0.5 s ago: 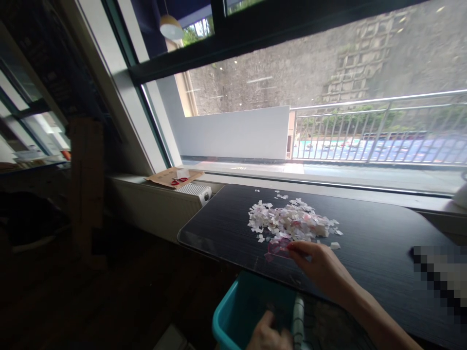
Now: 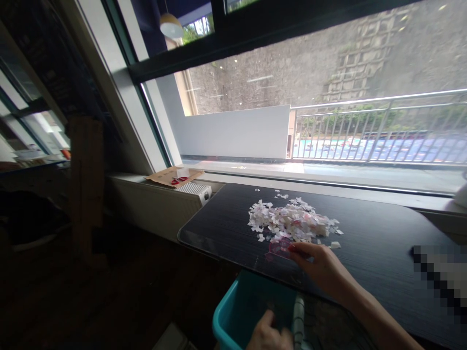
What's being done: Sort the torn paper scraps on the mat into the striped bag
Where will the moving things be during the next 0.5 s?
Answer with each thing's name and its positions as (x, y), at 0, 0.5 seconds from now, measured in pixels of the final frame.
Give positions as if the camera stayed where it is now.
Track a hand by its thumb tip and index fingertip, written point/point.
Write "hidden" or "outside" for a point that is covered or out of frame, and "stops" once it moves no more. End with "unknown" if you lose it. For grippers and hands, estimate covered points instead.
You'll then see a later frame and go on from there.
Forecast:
translucent pink plastic scraper: (281, 249) (265, 246)
right hand: (291, 252)/(286, 254) (277, 248)/(270, 248)

